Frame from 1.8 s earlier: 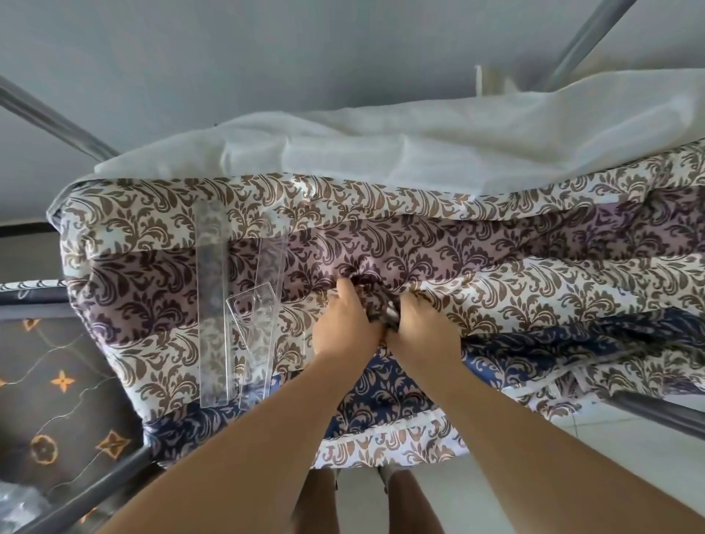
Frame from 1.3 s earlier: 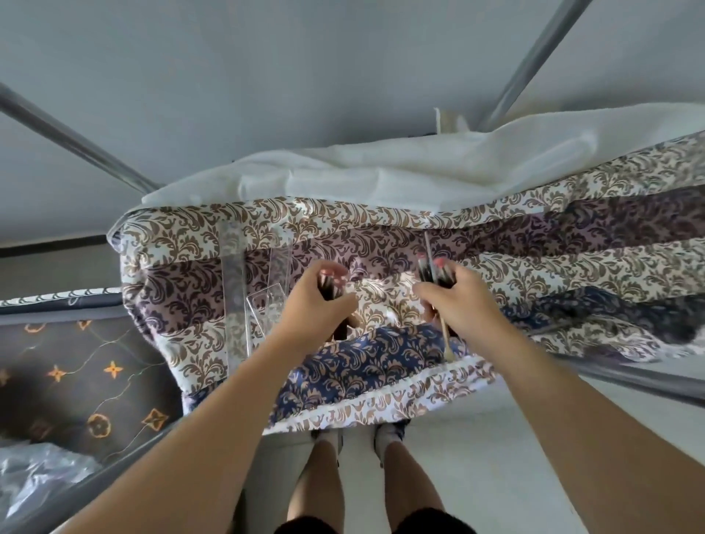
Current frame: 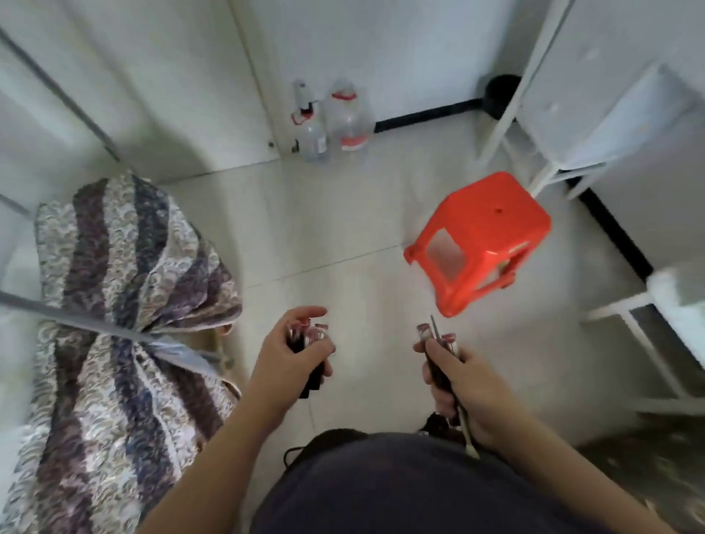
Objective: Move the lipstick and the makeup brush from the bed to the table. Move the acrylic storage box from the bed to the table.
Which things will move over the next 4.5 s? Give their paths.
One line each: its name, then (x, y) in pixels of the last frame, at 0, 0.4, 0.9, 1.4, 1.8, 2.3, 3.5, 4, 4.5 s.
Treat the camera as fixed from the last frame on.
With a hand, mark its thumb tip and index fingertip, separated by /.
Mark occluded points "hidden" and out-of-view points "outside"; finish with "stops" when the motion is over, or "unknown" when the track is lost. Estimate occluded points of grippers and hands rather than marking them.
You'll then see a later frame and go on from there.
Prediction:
bunch of black lipsticks: (308, 352) (564, 291) outside outside outside outside outside outside hidden
bunch of lipsticks with a makeup brush: (442, 361) (683, 341) outside outside outside outside outside outside hidden
left hand: (328, 346)/(327, 314) (572, 298)/(591, 270) outside outside outside outside outside (680, 65)/(697, 56) (595, 325)/(592, 313)
right hand: (424, 342)/(414, 354) (665, 310)/(636, 320) outside outside outside outside outside outside (598, 182)/(599, 186)

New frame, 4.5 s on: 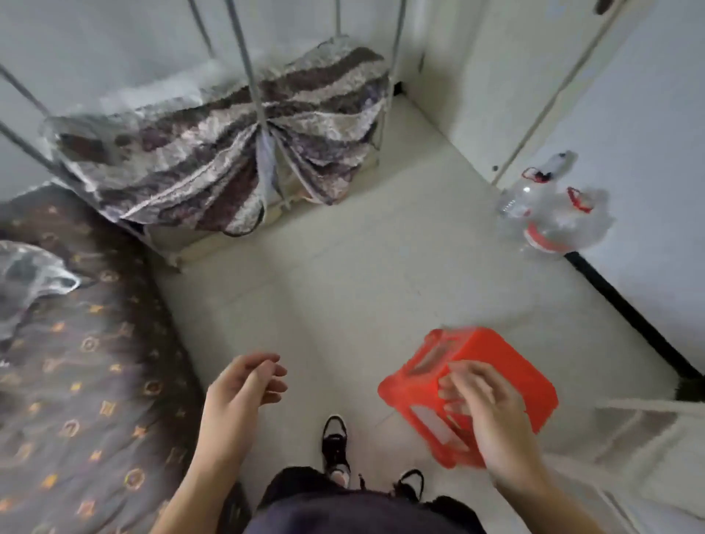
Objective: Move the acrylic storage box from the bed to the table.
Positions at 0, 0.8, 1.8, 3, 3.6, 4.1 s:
long clear acrylic tray: hidden (141, 150) (141, 150) (144, 137) (131, 65) (172, 31)
long clear acrylic tray: hidden (118, 153) (118, 153) (130, 156) (103, 90) (120, 38)
long clear acrylic tray: hidden (119, 156) (119, 156) (133, 158) (107, 93) (124, 43)
small clear acrylic side panel: hidden hidden (80, 74) (133, 134) (110, 60) (125, 12)
small clear acrylic side panel: hidden hidden (82, 75) (135, 134) (111, 60) (126, 13)
left hand: (269, 365)/(281, 361) (156, 183)/(161, 177) (64, 100)/(70, 102) (136, 161)/(134, 166) (104, 86)/(106, 92) (113, 54)/(112, 37)
right hand: (453, 372)/(447, 371) (300, 153)/(291, 149) (164, 89)/(161, 90) (131, 148)/(147, 151) (117, 73)/(138, 74) (151, 34)/(180, 41)

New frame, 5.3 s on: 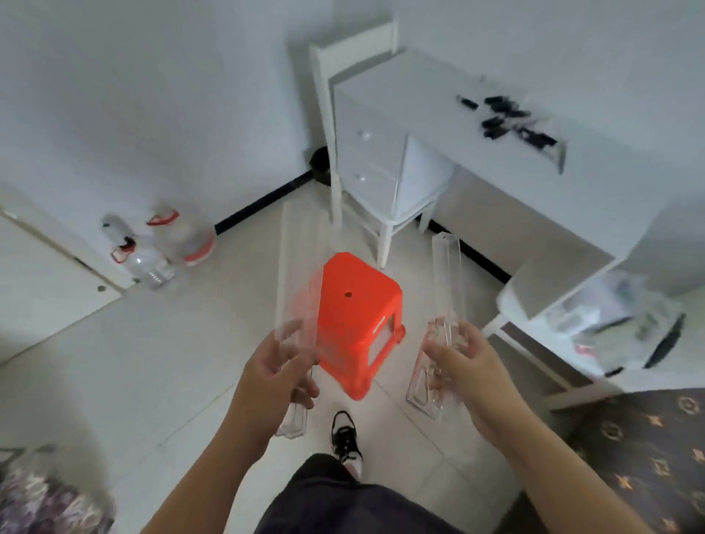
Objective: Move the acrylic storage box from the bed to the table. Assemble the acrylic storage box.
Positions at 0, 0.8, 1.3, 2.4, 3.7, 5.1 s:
long clear acrylic tray: (449, 319) (569, 154) (591, 112) (542, 92) (524, 98) (503, 100)
long clear acrylic tray: (300, 314) (444, 137) (481, 96) (492, 107) (479, 100) (479, 100)
long clear acrylic tray: (303, 316) (446, 141) (481, 99) (492, 110) (479, 107) (479, 107)
small clear acrylic side panel: (431, 372) (541, 182) (564, 141) (531, 121) (510, 148) (510, 148)
small clear acrylic side panel: (433, 374) (543, 183) (566, 141) (534, 118) (535, 101) (516, 103)
left hand: (314, 353)/(308, 322) (443, 163)/(439, 149) (485, 114)/(474, 107) (473, 120)/(479, 107) (529, 93)/(531, 97) unknown
right hand: (422, 344)/(430, 326) (539, 172)/(542, 177) (557, 134)/(571, 135) (519, 128)/(546, 114) (534, 98)/(529, 95) (518, 100)/(519, 116)

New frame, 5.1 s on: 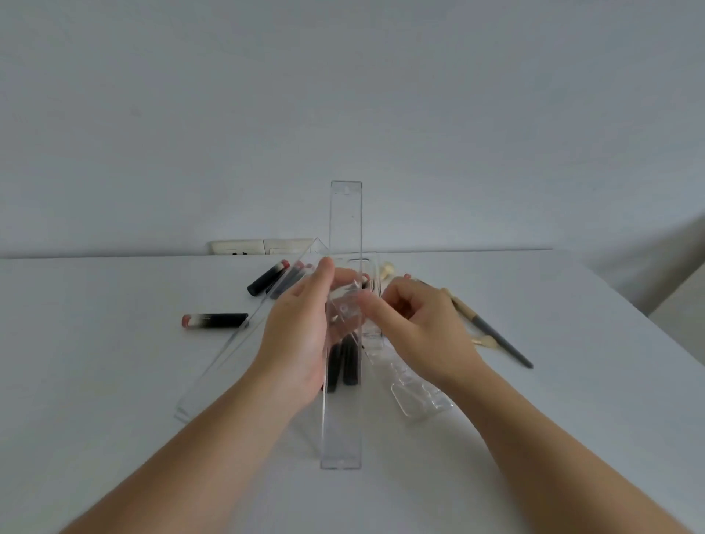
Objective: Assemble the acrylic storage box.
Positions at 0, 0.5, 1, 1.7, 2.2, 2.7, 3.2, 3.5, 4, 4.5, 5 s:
long clear acrylic tray: (344, 325) (416, 297) (473, 302) (457, 313) (456, 314) (449, 300) (397, 321) (404, 331) (405, 306) (393, 300) (316, 224)
small clear acrylic side panel: (418, 391) (418, 391) (418, 391) (416, 389) (433, 405) (381, 348) (295, 300) (285, 295) (296, 284) (273, 286) (202, 288)
small clear acrylic side panel: (362, 299) (381, 323) (437, 326) (405, 325) stops
right hand: (360, 290)/(388, 321) (417, 281)/(416, 305) (463, 287)/(458, 299) (451, 291)/(447, 311) (450, 294)/(444, 311) (455, 278)/(439, 299) (406, 324)/(385, 319) (400, 350)/(382, 319) (405, 297)/(407, 324) (391, 291)/(386, 304) (426, 297)/(451, 320)

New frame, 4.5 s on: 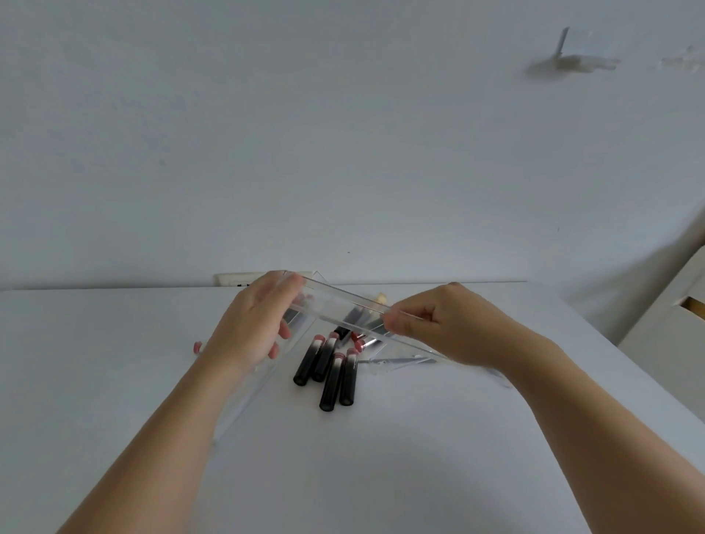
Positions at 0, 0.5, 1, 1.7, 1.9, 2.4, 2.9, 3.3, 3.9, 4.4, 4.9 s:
long clear acrylic tray: (388, 326) (319, 260) (328, 255) (324, 261) (331, 264) (336, 280) (327, 284) (326, 286) (329, 299) (384, 341) (382, 365)
small clear acrylic side panel: (284, 314) (216, 317) (219, 319) (215, 318) (214, 318) (218, 319) (218, 316) (216, 319) (191, 346) (254, 420) (266, 446)
small clear acrylic side panel: (391, 355) (391, 355) (394, 351) (437, 324) (455, 312) (448, 320) (442, 321) (442, 325) (445, 344) (508, 381) (501, 397)
left hand: (294, 274)/(307, 283) (214, 271)/(229, 285) (215, 273)/(236, 286) (211, 271)/(231, 283) (213, 271)/(236, 283) (222, 273)/(245, 285) (220, 274)/(237, 286) (213, 267)/(237, 285) (220, 272)/(236, 293) (281, 318)/(265, 349) (287, 349)/(264, 380)
right hand: (386, 318)/(381, 329) (416, 325)/(438, 346) (392, 335)/(417, 337) (439, 296)/(436, 293) (446, 282)/(438, 288) (446, 252)/(415, 290) (423, 254)/(406, 288) (423, 259)/(404, 288) (422, 283)/(411, 310) (474, 316)/(480, 338) (475, 331)/(489, 354)

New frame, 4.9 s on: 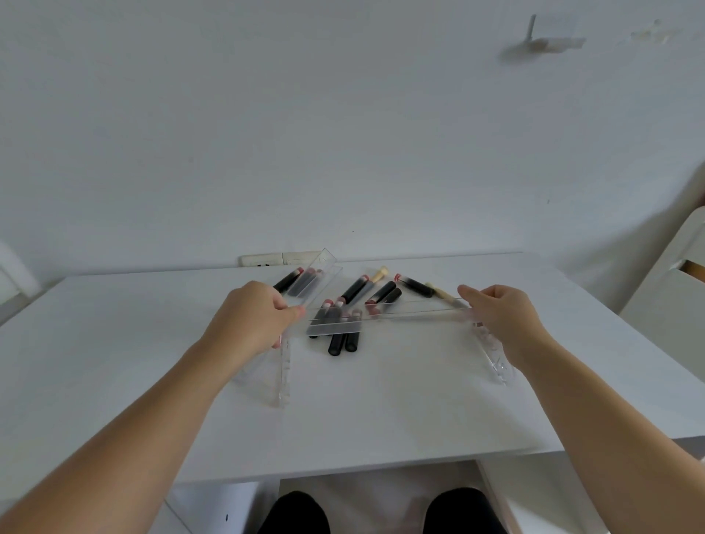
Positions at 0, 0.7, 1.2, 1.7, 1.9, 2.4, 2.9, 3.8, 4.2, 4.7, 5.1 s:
long clear acrylic tray: (380, 317) (366, 310) (351, 303) (371, 307) (370, 308) (364, 311) (364, 311) (358, 316) (359, 323) (355, 337) (355, 337)
long clear acrylic tray: (284, 314) (273, 308) (269, 253) (360, 294) (360, 301) (354, 297) (353, 298) (357, 297) (357, 300) (354, 309) (354, 310)
small clear acrylic side panel: (283, 363) (264, 340) (264, 340) (264, 340) (264, 340) (264, 340) (264, 340) (260, 333) (259, 339) (250, 353) (248, 354)
small clear acrylic side panel: (489, 347) (470, 337) (452, 331) (453, 328) (458, 325) (456, 324) (455, 324) (460, 325) (461, 327) (464, 334) (466, 338)
left hand: (300, 305)/(282, 331) (286, 297)/(278, 303) (269, 240)/(274, 249) (387, 314)/(370, 295) (378, 324)/(357, 305) (369, 332)/(352, 305) (370, 324)/(353, 298) (261, 304)/(255, 300) (264, 326)/(269, 315) (264, 345)/(274, 323) (271, 331)/(276, 323)
right hand: (462, 288)/(475, 307) (450, 278)/(459, 299) (434, 274)/(441, 292) (475, 256)/(452, 278) (467, 266)/(446, 279) (450, 285)/(441, 282) (441, 294)/(442, 281) (449, 307)/(447, 280) (449, 312)/(446, 283) (452, 320)/(445, 288) (457, 322)/(444, 292)

